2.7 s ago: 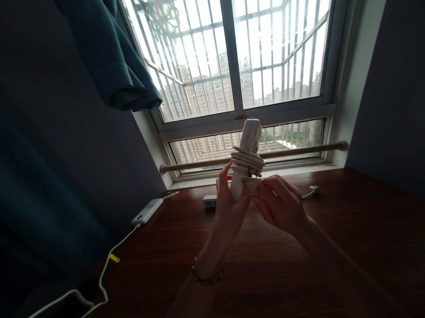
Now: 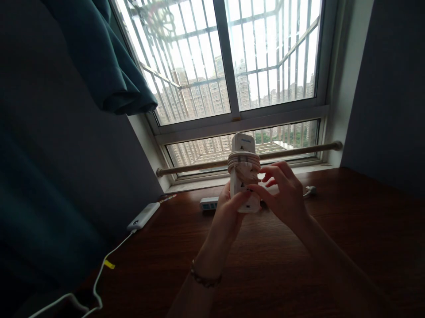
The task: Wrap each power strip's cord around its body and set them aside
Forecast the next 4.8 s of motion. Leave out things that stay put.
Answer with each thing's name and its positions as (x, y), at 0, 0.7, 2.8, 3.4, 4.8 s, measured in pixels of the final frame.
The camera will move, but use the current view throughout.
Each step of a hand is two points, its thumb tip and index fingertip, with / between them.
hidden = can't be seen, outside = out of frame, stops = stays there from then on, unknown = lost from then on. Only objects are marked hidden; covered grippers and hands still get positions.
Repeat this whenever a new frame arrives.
cream power strip with wrapped cord: (244, 171) (245, 178) outside outside outside
white power strip with blue sockets: (210, 204) (210, 204) (210, 204) (210, 204) (235, 240)
left hand: (252, 190)/(249, 179) (252, 194)/(256, 194) (261, 267)/(268, 262) (258, 267)/(264, 265) (259, 261)/(263, 240)
right hand: (252, 184)/(260, 173) (254, 194)/(256, 193) (372, 231)/(384, 209) (258, 200)/(267, 190) (276, 230)/(273, 233)

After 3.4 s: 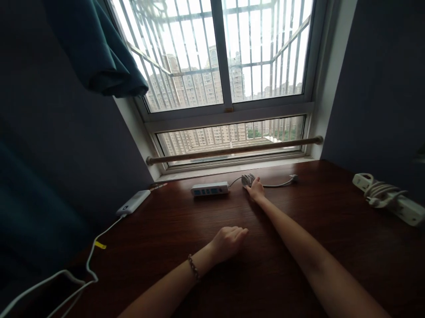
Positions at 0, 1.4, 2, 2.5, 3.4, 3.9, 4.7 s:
white power strip with blue sockets: (211, 189) (217, 197) stops
left hand: (242, 236)/(247, 236) (244, 233)/(248, 216) (243, 234)/(250, 223) (241, 233)/(250, 226) (240, 229)/(250, 222) (238, 226)/(244, 222) (238, 231)/(245, 215)
right hand: (246, 185)/(254, 177) (260, 210)/(257, 212) (255, 218)/(252, 214) (264, 214)/(266, 212) (257, 212)/(258, 210) (276, 212)/(285, 210) (259, 211)/(259, 212)

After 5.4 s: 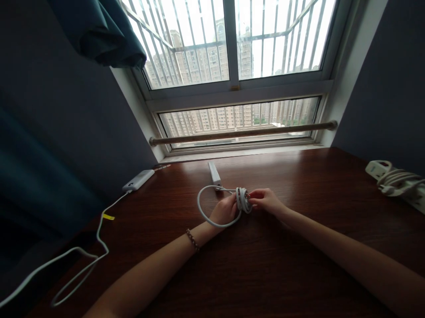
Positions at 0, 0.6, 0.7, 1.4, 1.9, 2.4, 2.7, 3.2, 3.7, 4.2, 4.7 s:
left hand: (238, 204)/(243, 195) (238, 206)/(235, 200) (237, 206)/(235, 199) (232, 204)/(227, 200) (232, 204)/(234, 192) (239, 211)/(243, 195) (239, 208)/(246, 196) (239, 209)/(244, 197) (233, 203)/(236, 199) (232, 203)/(240, 191) (232, 205)/(240, 191)
right hand: (248, 202)/(247, 198) (247, 201)/(244, 197) (247, 202)/(243, 197) (248, 201)/(247, 194) (246, 205)/(242, 192) (249, 192)/(252, 192) (252, 188)/(251, 183) (282, 159)/(279, 161) (364, 113)/(371, 109) (288, 161)/(286, 146) (273, 221)/(267, 215)

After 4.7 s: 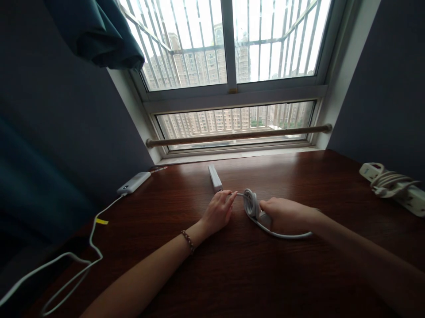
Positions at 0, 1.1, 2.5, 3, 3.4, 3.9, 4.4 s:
white power strip with blue sockets: (214, 178) (210, 184) (76, 190) (152, 193) (171, 196) (168, 201) (178, 192)
left hand: (229, 207)/(237, 193) (209, 186)/(214, 181) (119, 140)/(133, 130) (154, 124)/(176, 123) (175, 127)/(193, 127) (171, 125)/(190, 125) (163, 122)/(182, 121)
right hand: (271, 224)/(264, 217) (269, 226)/(258, 218) (311, 145)/(326, 144) (293, 160)/(297, 156) (288, 171)/(290, 171) (289, 186)/(289, 183) (244, 198)/(241, 191)

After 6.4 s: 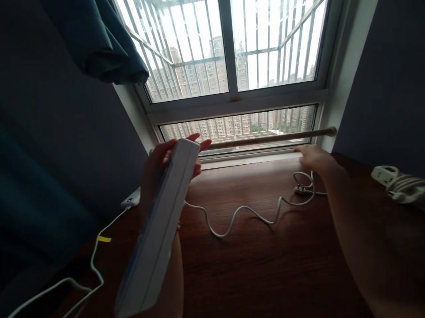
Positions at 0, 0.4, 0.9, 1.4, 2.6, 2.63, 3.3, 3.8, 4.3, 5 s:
white power strip with blue sockets: (161, 228) (173, 227) (209, 229) (230, 205) (257, 161) (254, 166) (225, 157) (214, 180) (221, 191) (238, 183)
left hand: (175, 142)/(198, 136) (190, 142)/(209, 134) (241, 175)/(240, 146) (256, 202)/(254, 153) (273, 185)/(249, 160) (277, 188)/(252, 165) (220, 160)/(207, 134) (210, 186)/(214, 160) (215, 186)/(222, 176) (246, 174)/(239, 160)

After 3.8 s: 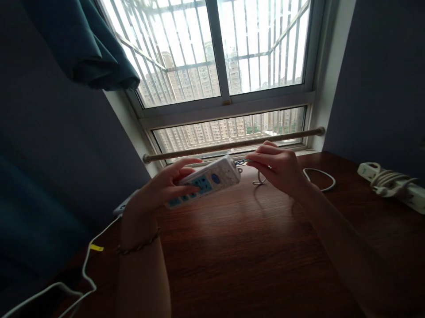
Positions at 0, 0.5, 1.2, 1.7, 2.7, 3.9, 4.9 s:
white power strip with blue sockets: (203, 183) (210, 194) (227, 185) (217, 163) (198, 176) (213, 168) (255, 188)
left hand: (200, 189)/(204, 163) (205, 189)/(212, 179) (235, 176)/(229, 163) (222, 171)/(215, 148) (199, 162)/(209, 162) (220, 181)/(207, 149) (253, 210)/(246, 181)
right hand: (251, 163)/(244, 165) (247, 193)/(236, 162) (235, 166)/(258, 179) (232, 178)/(235, 177) (248, 167)/(249, 163) (243, 180)/(240, 182) (266, 147)/(262, 154)

